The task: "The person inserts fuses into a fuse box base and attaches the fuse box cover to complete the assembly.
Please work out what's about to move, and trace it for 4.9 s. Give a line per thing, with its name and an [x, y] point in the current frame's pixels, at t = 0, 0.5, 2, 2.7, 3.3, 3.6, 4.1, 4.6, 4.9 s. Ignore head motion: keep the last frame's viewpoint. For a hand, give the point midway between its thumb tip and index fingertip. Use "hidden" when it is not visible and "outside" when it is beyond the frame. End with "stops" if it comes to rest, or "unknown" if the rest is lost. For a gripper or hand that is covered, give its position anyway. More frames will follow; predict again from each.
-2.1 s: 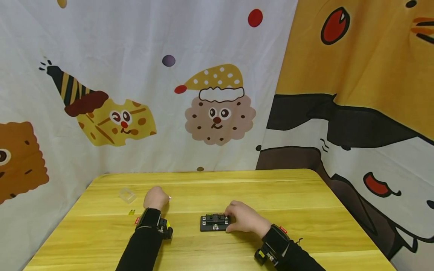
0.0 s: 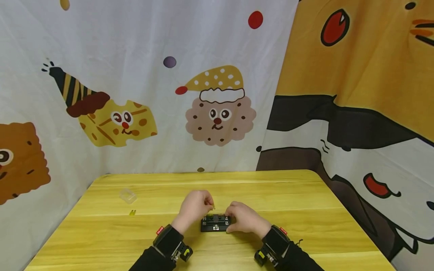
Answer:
small orange blade fuse: [214, 208] [219, 216] hidden hidden hidden hidden hidden [221, 217] [221, 217]
left hand: [213, 207] [220, 216] [222, 219] [222, 220] [223, 219] [223, 220] [223, 221] [218, 219] [201, 216]

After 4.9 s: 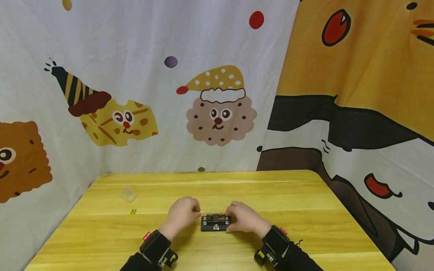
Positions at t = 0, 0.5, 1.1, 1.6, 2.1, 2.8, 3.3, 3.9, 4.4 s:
left hand: [201, 216] [175, 212] [148, 212] [137, 213] [132, 214] [132, 216] [133, 213] [135, 211] [136, 211]

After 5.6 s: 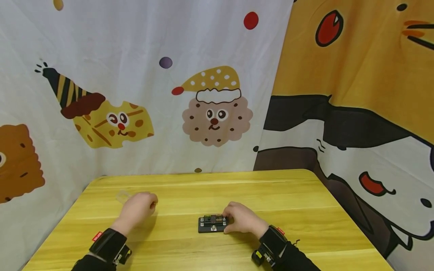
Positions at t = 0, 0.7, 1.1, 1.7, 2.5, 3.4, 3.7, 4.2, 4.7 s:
small yellow blade fuse: hidden [189, 207] [205, 214] hidden hidden hidden hidden hidden hidden
left hand: [153, 206] [189, 208] [203, 215] [209, 221] stops

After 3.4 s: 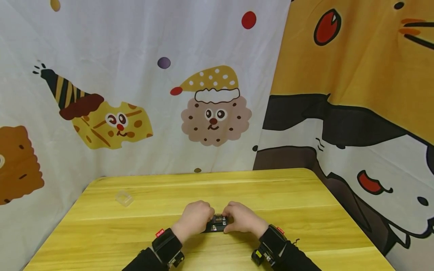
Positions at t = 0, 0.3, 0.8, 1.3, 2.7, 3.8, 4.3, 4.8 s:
left hand: [210, 221] [209, 221] [210, 221] [211, 220] [174, 212] [132, 196] stops

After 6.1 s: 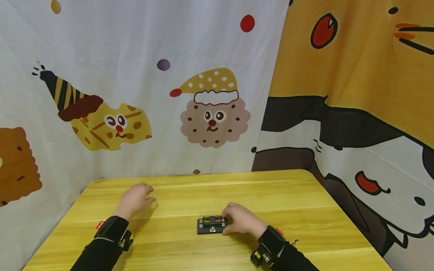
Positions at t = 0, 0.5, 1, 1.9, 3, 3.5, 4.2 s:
clear plastic fuse box cover: [150, 195] [168, 196] [188, 202] [213, 211] [217, 216] stops
left hand: [154, 199] [173, 200] [194, 204] [218, 215] [221, 221] stops

